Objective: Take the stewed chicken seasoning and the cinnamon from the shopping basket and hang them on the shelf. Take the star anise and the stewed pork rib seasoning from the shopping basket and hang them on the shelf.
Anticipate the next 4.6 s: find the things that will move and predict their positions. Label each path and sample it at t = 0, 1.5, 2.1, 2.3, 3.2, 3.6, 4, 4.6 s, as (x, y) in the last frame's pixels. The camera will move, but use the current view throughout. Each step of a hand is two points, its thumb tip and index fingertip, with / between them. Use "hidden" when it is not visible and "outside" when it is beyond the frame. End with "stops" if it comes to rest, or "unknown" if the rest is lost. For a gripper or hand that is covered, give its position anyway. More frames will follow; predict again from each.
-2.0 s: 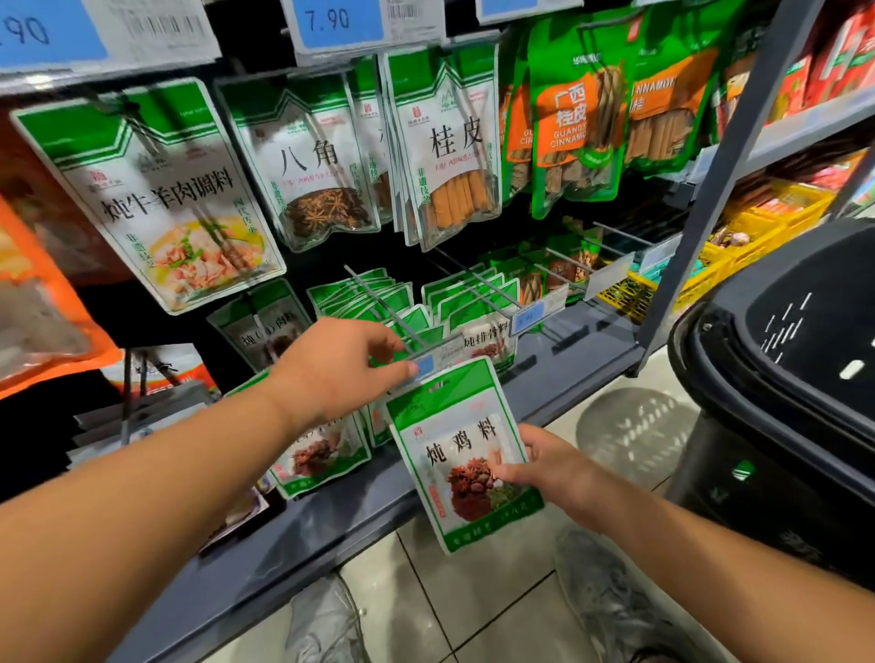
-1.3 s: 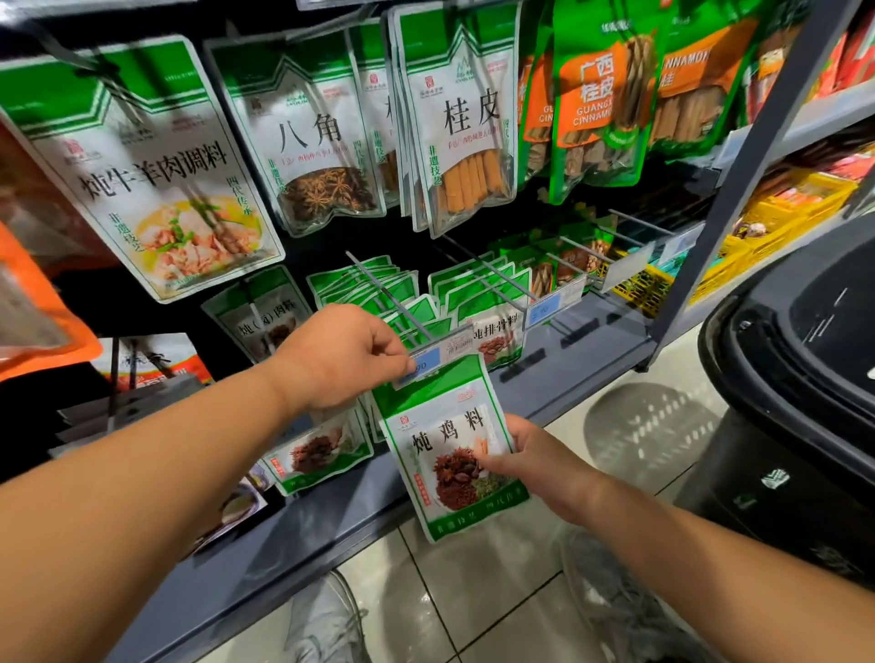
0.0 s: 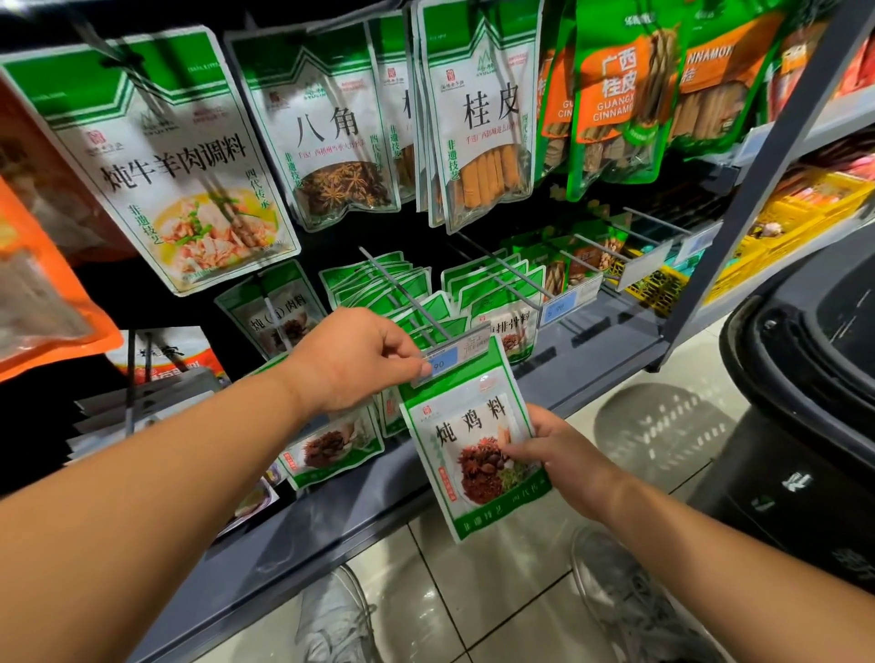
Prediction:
green and white stewed chicken seasoning packet: (473, 437) (452, 386) (453, 407) hidden hidden hidden hidden hidden
left hand: (433, 366)/(420, 375) (429, 363)/(421, 365) (552, 346)/(528, 270) (720, 316)/(688, 233) outside outside outside outside
right hand: (502, 449)/(489, 420) (491, 399)/(520, 400) (635, 393)/(644, 320) outside outside outside outside outside

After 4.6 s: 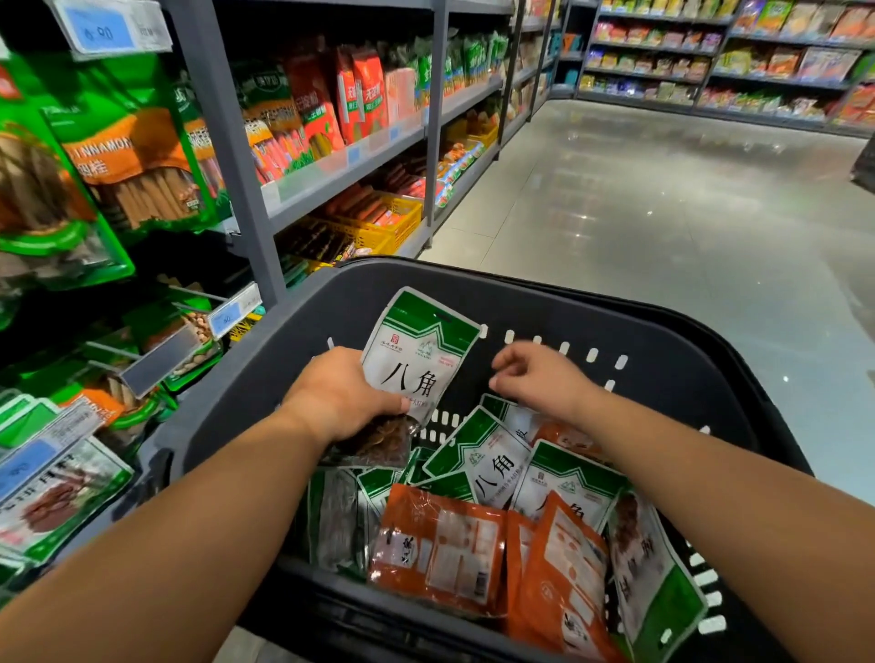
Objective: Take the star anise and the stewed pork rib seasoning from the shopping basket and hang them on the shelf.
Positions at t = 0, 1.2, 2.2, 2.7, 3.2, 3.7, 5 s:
green and white star anise packet: (406, 376) (370, 352) (370, 371) (360, 363) (358, 361) (346, 336) (247, 262)
green and white star anise packet: (485, 459) (493, 355) (442, 362) (419, 363) (415, 362) (396, 346) (325, 250)
orange pork rib seasoning packet: (574, 440) (574, 440) (574, 440) (574, 440) (575, 431) (529, 380) hidden
left hand: (411, 402)/(389, 391) (385, 357)/(369, 351) (432, 382)/(433, 352) (423, 385)/(413, 359) (415, 384)/(405, 360) (398, 366)/(377, 344) (362, 308)/(338, 269)
right hand: (489, 384)/(490, 369) (529, 320)/(512, 318) (484, 325)/(471, 320) (516, 375)/(520, 368) (585, 426)/(586, 428) (530, 359)/(526, 362) (500, 229)/(489, 211)

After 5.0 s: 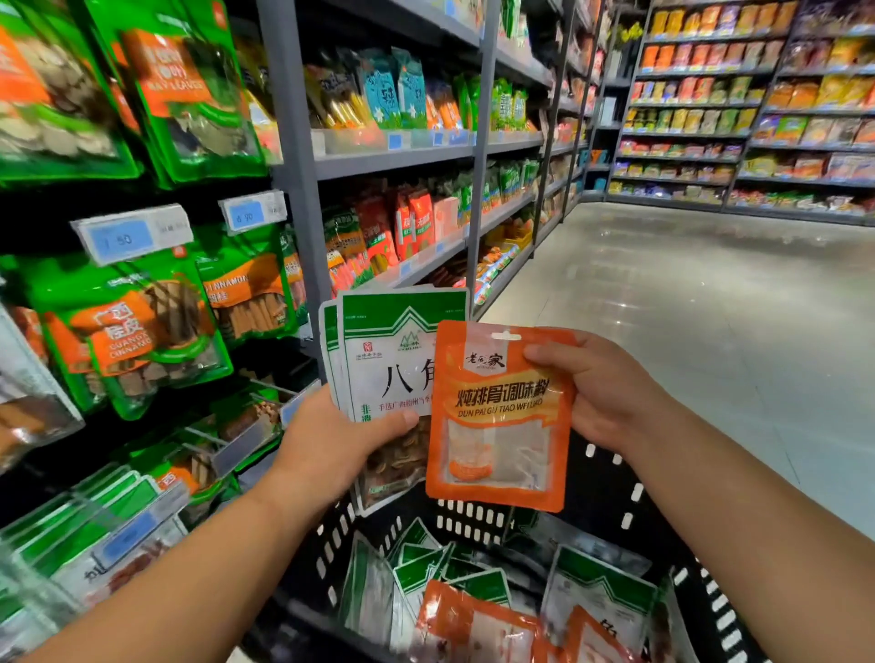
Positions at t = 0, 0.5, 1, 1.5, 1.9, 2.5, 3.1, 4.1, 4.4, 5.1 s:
green and white star anise packet: (332, 383) outside hidden hidden hidden hidden hidden hidden hidden hidden
green and white star anise packet: (396, 394) (27, 360) hidden hidden hidden hidden hidden hidden hidden hidden
orange pork rib seasoning packet: (502, 416) (9, 372) hidden hidden hidden hidden hidden hidden hidden hidden
left hand: (413, 418)/(396, 388) (77, 409)/(54, 356) unknown
right hand: (522, 357)/(513, 341) (302, 241)/(288, 228) unknown

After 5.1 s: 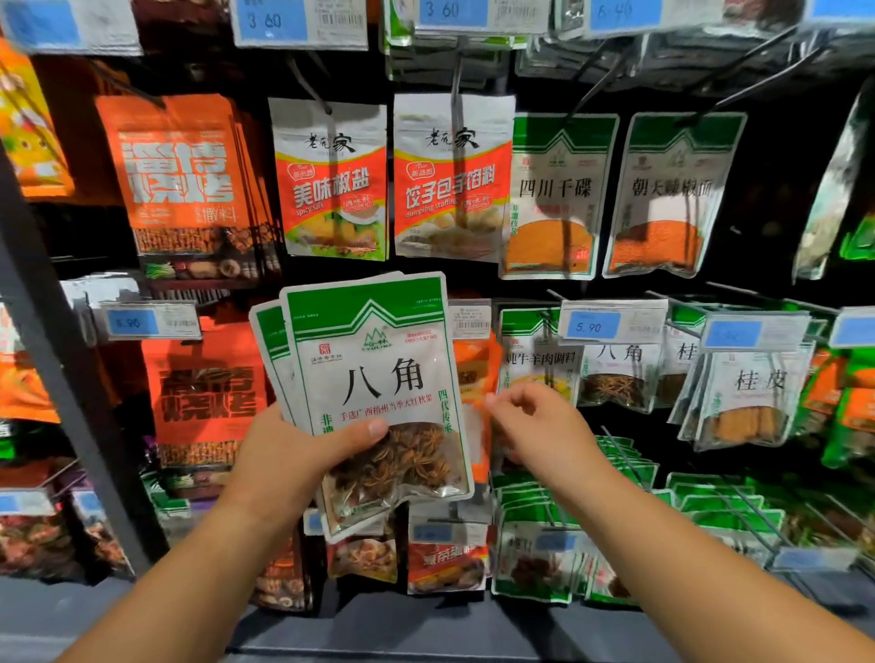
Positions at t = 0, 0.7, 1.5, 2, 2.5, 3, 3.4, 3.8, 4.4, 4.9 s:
green and white star anise packet: (276, 383) (492, 399) (618, 408) (605, 400) (602, 389) (597, 389) (607, 389) (610, 389) (598, 393) (660, 448)
green and white star anise packet: (381, 399) (576, 416) (783, 430) (777, 462) (702, 445) (711, 449) (728, 447) (712, 435) (691, 415) (650, 354)
left hand: (382, 440)/(366, 388) (599, 472)/(571, 404) (649, 440)/(624, 400) (633, 431)/(604, 393) (620, 416)/(602, 403) (618, 416)/(599, 382) (628, 414)/(608, 385) (630, 414)/(607, 383) (613, 423)/(600, 382) (675, 464)/(660, 425)
right hand: (486, 391)/(495, 405) (634, 427)/(649, 386) (823, 448)/(822, 408) (817, 475)/(804, 441) (723, 446)/(723, 421) (737, 455)/(732, 421) (752, 455)/(743, 419) (730, 437)/(730, 410) (703, 393)/(734, 385) (735, 413)/(716, 420)

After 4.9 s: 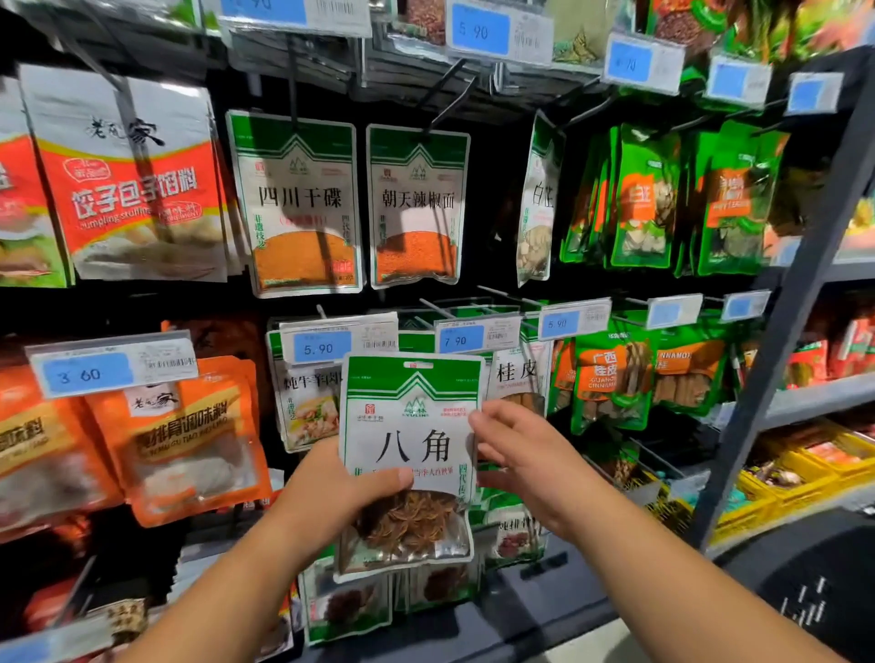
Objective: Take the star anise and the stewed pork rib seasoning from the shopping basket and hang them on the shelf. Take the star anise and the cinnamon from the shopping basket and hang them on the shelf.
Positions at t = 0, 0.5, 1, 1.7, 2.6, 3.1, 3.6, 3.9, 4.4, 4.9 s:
green and white star anise packet: (409, 462) (459, 435) (467, 437) (472, 441) (457, 427) (446, 410) (425, 395) (437, 400) (437, 400) hidden
left hand: (413, 479)/(410, 437) (437, 448)/(433, 423) (445, 437)/(446, 419) (451, 449)/(449, 426) (436, 428)/(437, 419) (412, 386)/(409, 412) (400, 375)/(394, 405) (399, 408)/(384, 394) (631, 488)/(600, 428) outside
right hand: (469, 414)/(458, 423) (491, 391)/(487, 409) (500, 391)/(493, 405) (502, 380)/(504, 401) (497, 378)/(500, 400) (445, 425)/(459, 396) (432, 420)/(443, 369) (455, 434)/(462, 391) (690, 501)/(680, 422) outside

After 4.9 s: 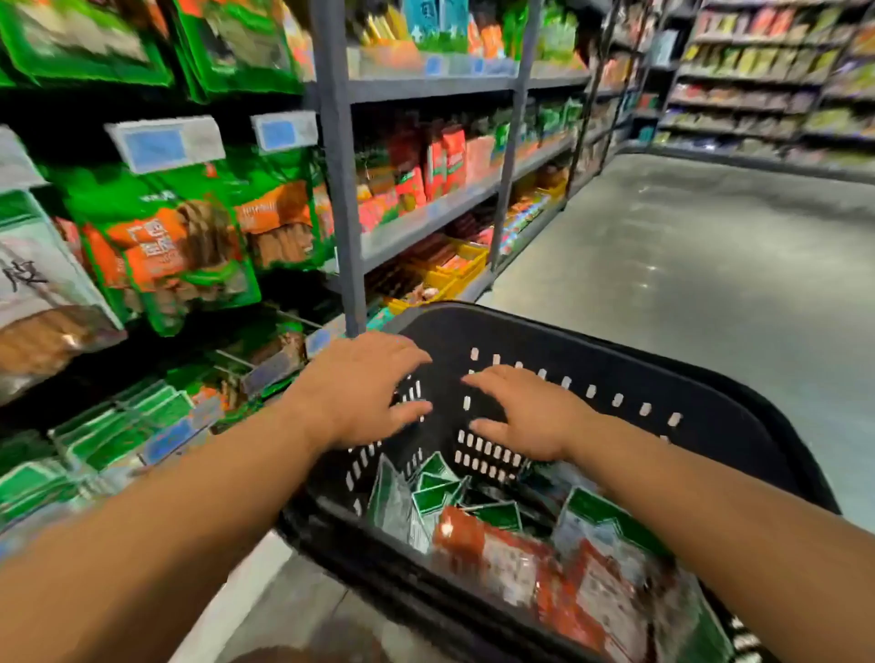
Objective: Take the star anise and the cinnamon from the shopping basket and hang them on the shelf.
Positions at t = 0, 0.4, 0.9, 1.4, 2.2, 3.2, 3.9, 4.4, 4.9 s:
green and white cinnamon packet: (554, 485) (554, 485) (545, 457) (538, 417) (489, 399) (488, 392) (495, 353) (461, 339) (459, 336)
green and white star anise packet: (608, 533) (608, 533) (608, 533) (608, 533) (600, 532) (556, 440) (501, 424) (482, 389) (480, 384)
left hand: (435, 399)/(424, 361) (503, 429)/(509, 388) (491, 438)/(491, 396) (513, 418)/(494, 377) (486, 418)/(489, 402) (494, 404)/(491, 394) (506, 433)/(507, 407) (485, 399)/(473, 379) (483, 397)/(471, 375)
right hand: (470, 422)/(463, 373) (520, 464)/(520, 442) (560, 450)/(557, 455) (582, 374)/(576, 371) (558, 480)/(565, 465) (576, 379)/(569, 383) (543, 355)/(541, 352) (544, 433)/(556, 424) (574, 464)/(567, 474)

